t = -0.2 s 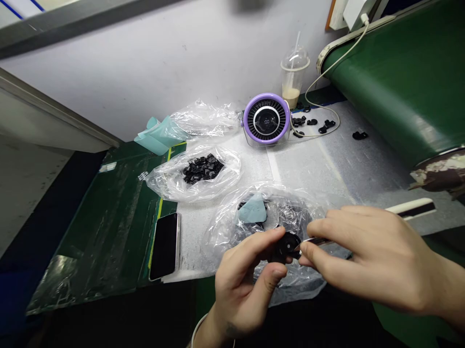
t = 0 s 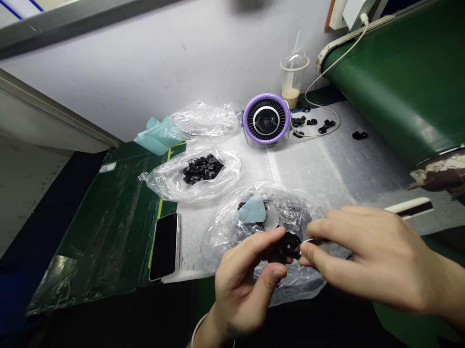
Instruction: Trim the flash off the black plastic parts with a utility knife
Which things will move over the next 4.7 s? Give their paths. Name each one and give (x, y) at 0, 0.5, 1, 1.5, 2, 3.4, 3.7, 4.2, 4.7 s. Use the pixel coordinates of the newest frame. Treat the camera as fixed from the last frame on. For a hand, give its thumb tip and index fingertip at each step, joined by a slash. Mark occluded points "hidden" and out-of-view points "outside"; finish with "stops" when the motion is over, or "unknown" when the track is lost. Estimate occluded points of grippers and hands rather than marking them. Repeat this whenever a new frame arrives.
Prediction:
white and black utility knife: (369, 222) (370, 222) (369, 222) (371, 223) (379, 225) (383, 238) (381, 235) (339, 249) (341, 244)
black plastic part: (286, 247) (288, 248) (289, 249) (290, 249) (293, 255) (280, 254) (281, 258) (299, 266) (297, 267)
left hand: (284, 269)/(285, 230) (287, 270)/(290, 233) (286, 267)/(291, 232) (285, 266)/(292, 232) (289, 272)/(300, 237) (267, 255)/(281, 249) (270, 260)/(287, 256) (283, 279)/(295, 264) (283, 281)/(293, 263)
right hand: (307, 253)/(309, 263) (308, 253)/(315, 262) (311, 257)/(320, 267) (309, 255)/(320, 265) (314, 264)/(334, 279) (351, 275)/(304, 259) (344, 268)/(305, 252) (317, 255)/(299, 242) (319, 246)/(310, 232)

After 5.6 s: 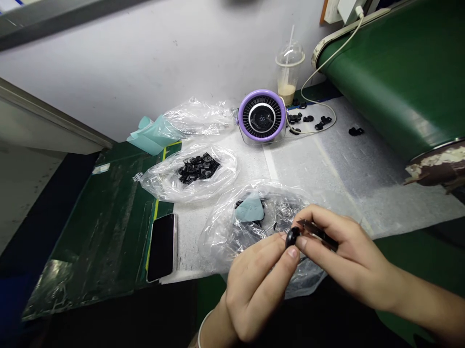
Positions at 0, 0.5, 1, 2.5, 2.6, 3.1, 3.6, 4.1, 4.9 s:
white and black utility knife: (319, 233) (357, 221) (370, 226) (364, 229) (373, 228) (365, 231) (376, 225) (364, 228) (374, 221)
black plastic part: (292, 238) (281, 248) (290, 257) (292, 254) (292, 252) (293, 254) stops
left hand: (282, 262)/(294, 248) (275, 270)/(267, 247) (284, 280)/(279, 246) (285, 277)/(285, 247) (285, 275)/(284, 246) (286, 277)/(288, 248) (287, 274)/(288, 246) (292, 278)/(294, 250) (287, 276)/(288, 247)
right hand: (297, 236)/(298, 246) (318, 235)/(324, 223) (317, 264)/(306, 264) (321, 262)/(316, 270) (316, 264)/(318, 274) (320, 261)/(314, 268) (317, 266)/(322, 274) (324, 261)/(317, 270) (319, 269)/(327, 273)

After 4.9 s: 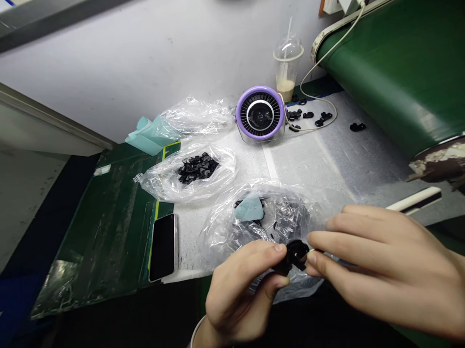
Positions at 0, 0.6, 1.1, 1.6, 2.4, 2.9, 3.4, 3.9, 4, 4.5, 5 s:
white and black utility knife: (376, 221) (393, 221) (390, 221) (393, 219) hidden hidden (329, 244) (345, 241) (351, 231) (308, 248) (304, 257)
black plastic part: (294, 256) (295, 260) (297, 261) (299, 261) (252, 266) (236, 251) (258, 258) (267, 252) (269, 258) (268, 257) (270, 253)
left hand: (285, 279)/(285, 250) (285, 283)/(286, 253) (289, 287)/(289, 258) (292, 286)/(295, 260) (251, 279)/(260, 258) (239, 261)/(241, 250) (260, 261)/(260, 255) (255, 251)/(264, 250) (256, 255)/(264, 251) (253, 264)/(267, 247) (254, 268)/(266, 248)
right hand: (317, 271)/(326, 276) (324, 303)/(321, 289) (321, 301)/(330, 289) (319, 282)/(341, 292) unknown

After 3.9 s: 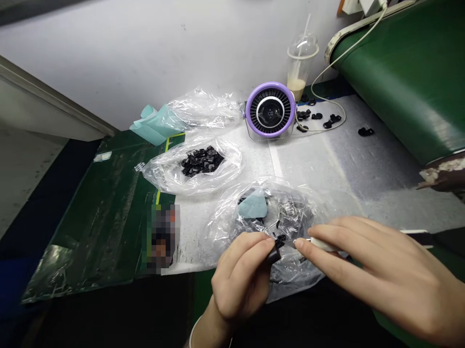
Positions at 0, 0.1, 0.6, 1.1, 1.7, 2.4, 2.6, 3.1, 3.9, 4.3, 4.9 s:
white and black utility knife: (363, 243) (369, 233) (321, 248) (316, 257) (312, 256) (341, 242) (377, 252) (370, 247) (361, 240) (331, 268) (331, 261)
black plastic part: (276, 249) (278, 255) (280, 255) (281, 250) (275, 249) (201, 179) hidden hidden hidden hidden hidden
black plastic part: hidden hidden hidden hidden hidden hidden outside outside (325, 246) hidden hidden
left hand: (263, 248)/(275, 247) (264, 251)/(275, 248) (266, 260)/(279, 244) (267, 264)/(279, 245) (250, 256)/(277, 247) (206, 183)/(204, 176) (201, 168)/(188, 157) unknown
right hand: (337, 264)/(300, 247) (333, 246)/(303, 234) (277, 258)/(292, 268) (292, 254)/(284, 252) (297, 240)/(274, 241) (312, 232)/(298, 211) (343, 234)/(329, 216) unknown

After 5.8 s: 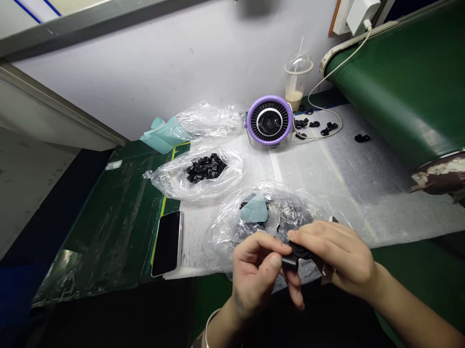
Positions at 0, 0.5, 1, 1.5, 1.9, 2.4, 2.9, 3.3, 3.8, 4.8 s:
white and black utility knife: (327, 266) (327, 260) (329, 255) (326, 259) (327, 261) (331, 242) (331, 234) (344, 252) (354, 249) (362, 249)
left hand: (276, 252)/(287, 253) (278, 252)/(288, 249) (274, 245)/(289, 245) (278, 253)/(291, 248) (278, 256)/(289, 249) (279, 246)/(292, 233) (283, 259)/(294, 250) (286, 265)/(294, 254) (282, 257)/(294, 251) (288, 258)/(299, 253)
right hand: (310, 246)/(288, 243) (311, 245)/(288, 242) (304, 243)/(289, 245) (308, 244)/(288, 242) (305, 247)/(288, 246) (293, 245)/(320, 261) (321, 237)/(318, 245) (304, 268)/(305, 271) (299, 258)/(313, 272) (308, 266)/(318, 274)

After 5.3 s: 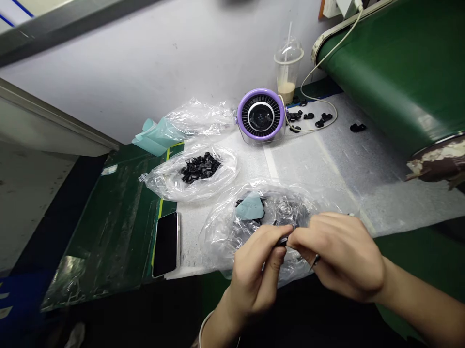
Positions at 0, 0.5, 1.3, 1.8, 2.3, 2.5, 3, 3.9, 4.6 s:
white and black utility knife: (315, 261) (321, 228) (359, 221) (358, 220) (356, 221) (338, 228) (346, 226) (359, 236) (354, 235)
black plastic part: (285, 239) (273, 244) (271, 246) (274, 249) (277, 254) (277, 255) (280, 252) (274, 249) (269, 247)
left hand: (283, 252)/(297, 232) (261, 254)/(269, 231) (255, 261)/(269, 231) (259, 260)/(273, 233) (265, 265)/(279, 236) (267, 269)/(278, 237) (272, 274)/(280, 239) (263, 250)/(271, 238) (264, 249)/(270, 238)
right hand: (305, 245)/(290, 255) (307, 232)/(297, 228) (298, 264)/(300, 274) (300, 268)/(307, 280) (298, 267)/(305, 279) (296, 265)/(297, 271) (308, 255)/(298, 262) (325, 281)/(291, 265) (320, 269)/(293, 258)

